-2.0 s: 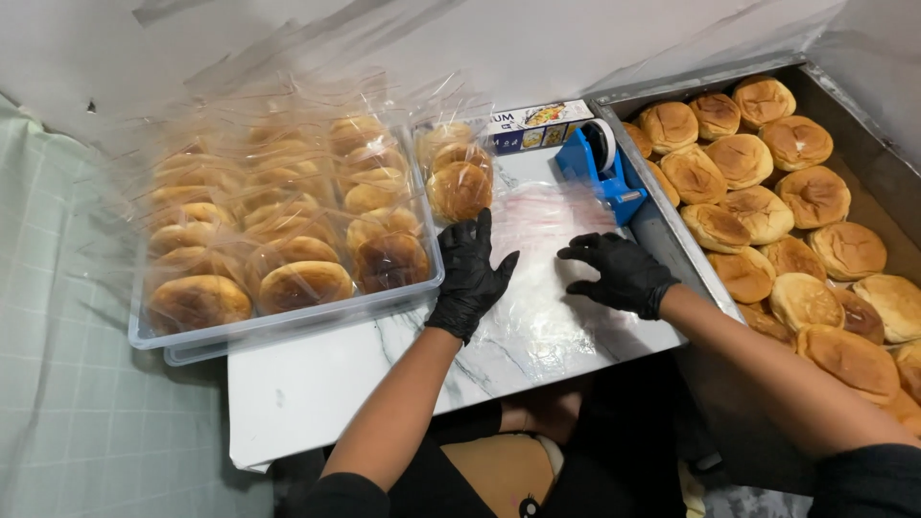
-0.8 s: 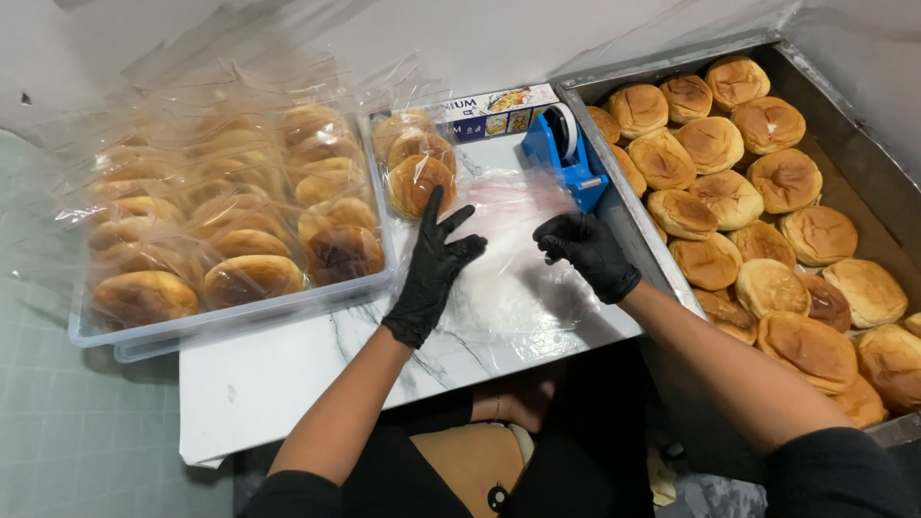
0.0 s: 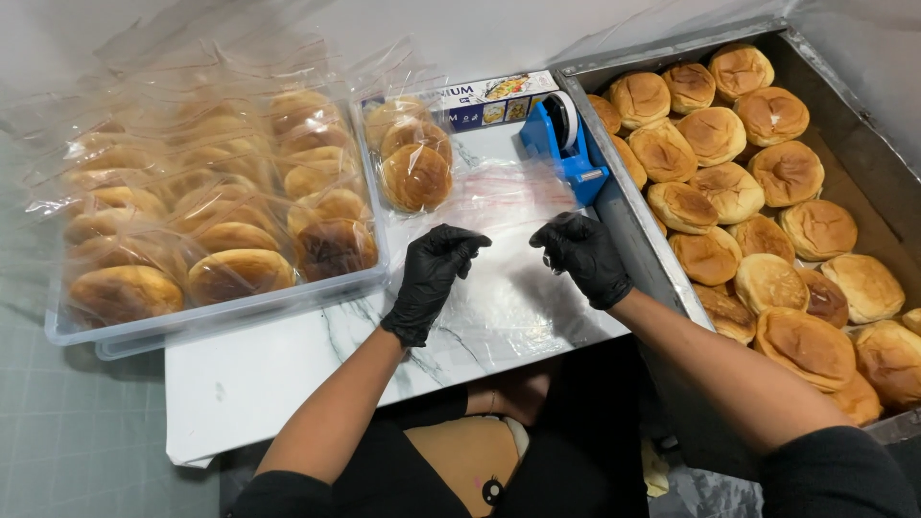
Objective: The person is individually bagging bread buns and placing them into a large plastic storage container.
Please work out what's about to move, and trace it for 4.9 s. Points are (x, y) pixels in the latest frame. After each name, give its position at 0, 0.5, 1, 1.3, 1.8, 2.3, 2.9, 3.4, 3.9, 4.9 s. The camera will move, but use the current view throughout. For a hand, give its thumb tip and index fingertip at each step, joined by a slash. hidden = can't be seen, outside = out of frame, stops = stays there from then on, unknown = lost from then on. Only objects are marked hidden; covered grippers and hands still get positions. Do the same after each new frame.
clear plastic bag: (507, 276) (504, 275) (503, 276) (495, 259) (480, 263) (491, 267) (501, 279) (503, 282) (500, 272) (511, 283)
left hand: (482, 236)/(481, 234) (491, 247)/(487, 250) (488, 246)/(486, 242) (445, 222)/(442, 243) (491, 274)/(509, 244) (470, 237)/(452, 197) (483, 249)/(478, 236) (480, 241)/(480, 239) (462, 233)/(455, 240) (461, 240)/(465, 246)
right hand: (537, 233)/(534, 237) (541, 226)/(535, 234) (527, 238)/(525, 230) (553, 222)/(573, 180) (513, 264)/(509, 224) (523, 255)/(515, 222) (519, 248)/(532, 240) (527, 242)/(533, 243) (547, 228)/(547, 231) (691, 189)/(687, 161)

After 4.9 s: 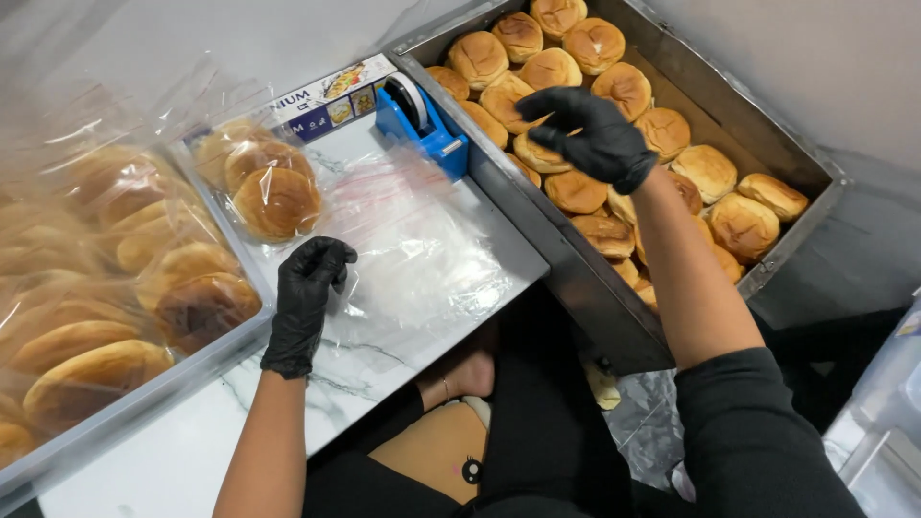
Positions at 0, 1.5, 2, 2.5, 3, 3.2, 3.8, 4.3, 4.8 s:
pale golden bread bun: hidden (633, 174) (646, 167) (659, 160) (659, 160) (659, 160) (659, 160) (651, 156) (589, 115)
left hand: (340, 249)/(347, 254) (331, 243)/(338, 250) (323, 245)/(328, 248) (331, 247)/(339, 249) stops
right hand: (531, 132)/(519, 107) (623, 186)/(640, 150) (596, 137)/(608, 110) (541, 180)/(557, 124) (541, 159)/(549, 133) (537, 163)/(540, 123) (571, 149)/(570, 123) (663, 138)/(687, 129) (596, 125)/(626, 104)

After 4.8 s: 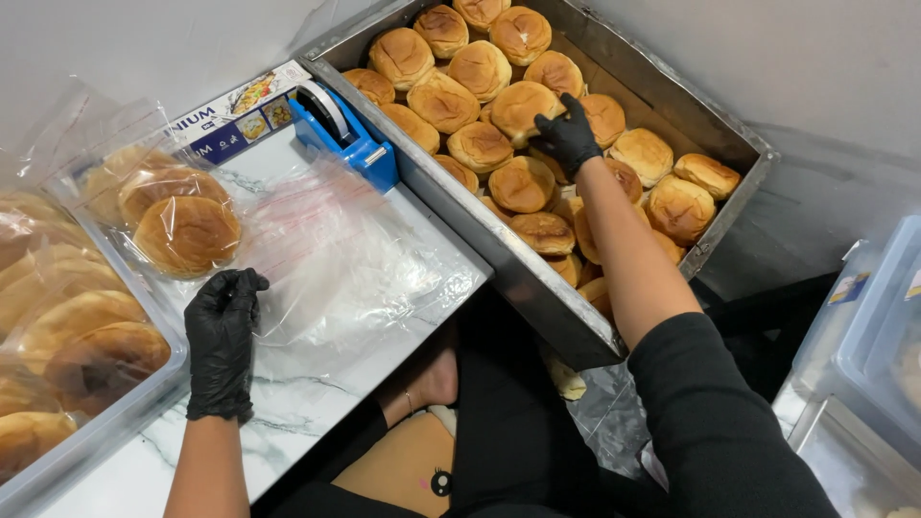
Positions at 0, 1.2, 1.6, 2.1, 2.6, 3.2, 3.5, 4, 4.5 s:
pale golden bread bun: (524, 111) (556, 72) (553, 104) (552, 110) (552, 109) (531, 115) (543, 82) (293, 156) (285, 233)
left hand: (248, 275)/(261, 284) (250, 274)/(264, 281) (257, 273)/(264, 280) (259, 272)/(263, 279) (256, 273)/(263, 280) (259, 274)/(264, 279) (259, 281)/(271, 280) (270, 283)/(277, 283) (267, 278)/(273, 279)
right hand: (533, 120)/(561, 96) (564, 98)/(576, 84) (564, 119)/(592, 93) (555, 149)/(570, 142) (593, 118)/(614, 104) (547, 105)/(556, 119) (554, 86)/(569, 74) (301, 183)/(288, 90) (293, 240)/(254, 202)

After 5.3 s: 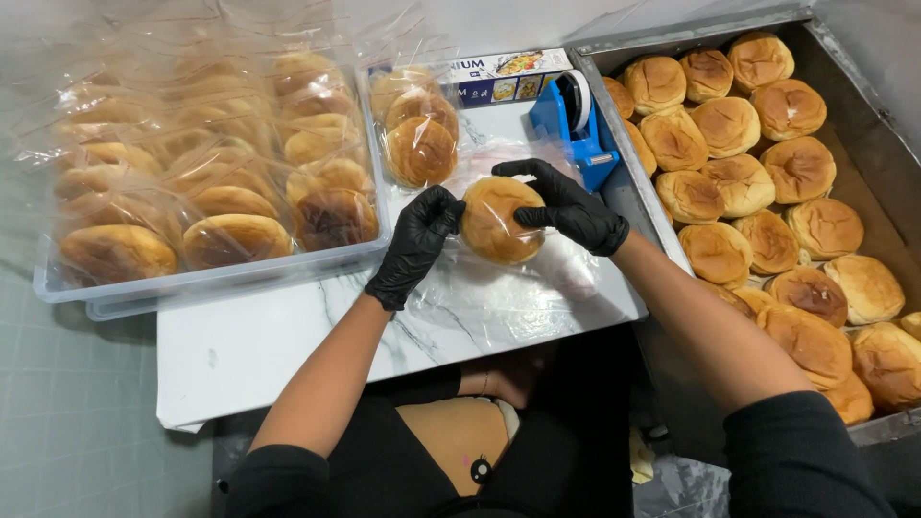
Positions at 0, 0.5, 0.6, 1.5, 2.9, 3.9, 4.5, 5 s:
clear plastic bag: (497, 249) (492, 244) (497, 245) (510, 224) (469, 233) (467, 236) (502, 182) (503, 190)
pale golden bread bun: (502, 219) (493, 221) (498, 235) (510, 221) (467, 238) (465, 245) (492, 194) (489, 196)
left hand: (459, 200)/(456, 212) (455, 194)/(445, 212) (458, 197)/(450, 211) (487, 224)/(479, 206) (434, 191)/(439, 195) (445, 198)/(453, 202) (492, 215)/(483, 183) (494, 228)/(477, 175)
right hand: (508, 211)/(495, 162) (500, 224)/(487, 171) (498, 231)/(482, 190) (512, 186)/(522, 170) (515, 205)/(507, 214) (472, 260)/(476, 228) (509, 190)/(527, 146) (530, 179)/(519, 162)

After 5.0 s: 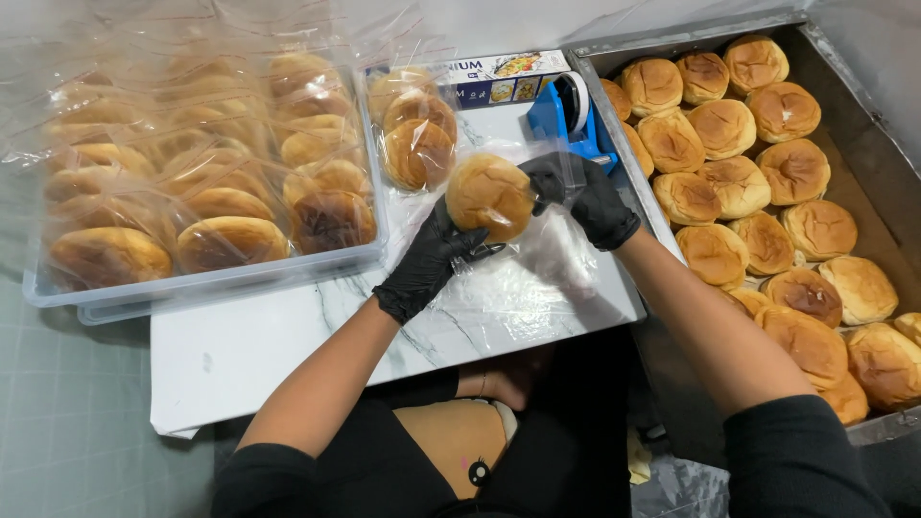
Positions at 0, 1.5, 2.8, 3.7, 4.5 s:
clear plastic bag: (504, 191) (486, 211) (472, 225) (474, 195) (498, 202)
pale golden bread bun: (489, 197) (467, 211) (461, 229) (465, 210) (499, 216)
left hand: (496, 230)/(478, 176) (461, 193)/(464, 181) (463, 182)/(466, 168) (439, 173)/(433, 146) (447, 192)/(443, 192)
right hand: (531, 181)/(520, 164) (508, 214)/(501, 179) (542, 177)/(541, 140) (520, 192)/(503, 194) (545, 159)/(532, 161)

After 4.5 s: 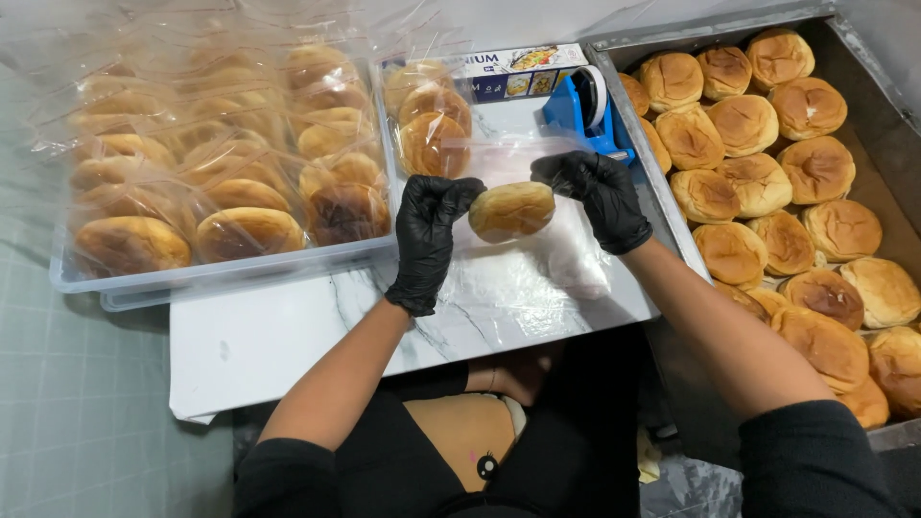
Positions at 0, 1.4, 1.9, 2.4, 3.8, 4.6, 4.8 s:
clear plastic bag: (511, 197) (537, 199) (538, 203) (539, 201) (516, 186) (497, 170) (500, 168)
pale golden bread bun: (511, 211) (536, 206) (535, 210) (536, 208) (516, 201) (500, 187) (504, 187)
left hand: (459, 186)/(456, 186) (499, 246)/(477, 213) (427, 309)/(405, 276) (411, 347)/(382, 303) (514, 220)/(505, 183) (498, 198)/(485, 170) (502, 198)/(489, 171)
right hand: (559, 154)/(546, 156) (545, 150)/(534, 161) (543, 152)/(535, 162) (544, 151)/(534, 160) (554, 144)/(556, 137) (541, 170)/(540, 174) (546, 168)/(544, 171)

